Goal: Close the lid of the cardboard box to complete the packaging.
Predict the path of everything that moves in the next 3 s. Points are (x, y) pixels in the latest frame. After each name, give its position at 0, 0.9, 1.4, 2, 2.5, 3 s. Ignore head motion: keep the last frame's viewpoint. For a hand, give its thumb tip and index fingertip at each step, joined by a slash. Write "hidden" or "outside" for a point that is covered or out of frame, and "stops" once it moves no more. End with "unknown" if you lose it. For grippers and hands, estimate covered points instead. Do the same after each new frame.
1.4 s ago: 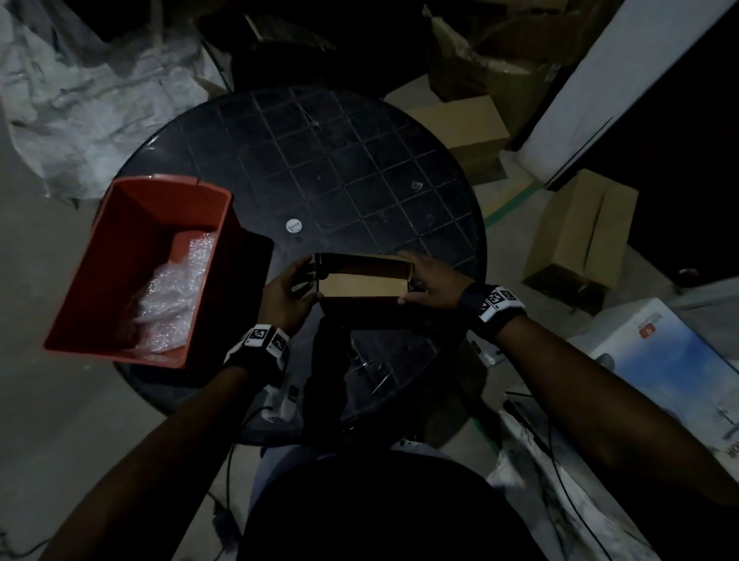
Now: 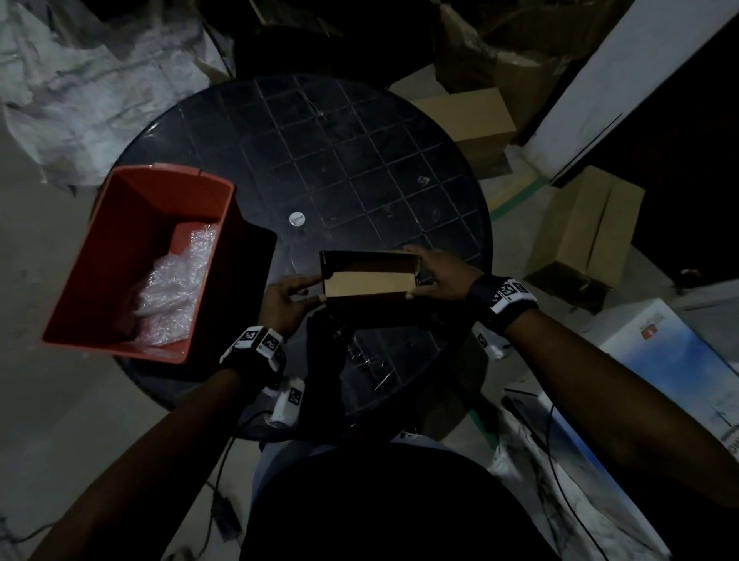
small brown cardboard box: (369, 281) (371, 285) (373, 287) (369, 291) (370, 268) (356, 273)
left hand: (324, 298)/(323, 271) (329, 308)/(323, 251) (337, 294)/(329, 262) (345, 289)/(327, 257) (342, 273)/(331, 255) (336, 293)/(328, 276)
right hand: (410, 294)/(405, 247) (408, 301)/(406, 251) (408, 298)/(408, 247) (406, 301)/(406, 257) (401, 296)/(408, 265) (354, 310)/(403, 269)

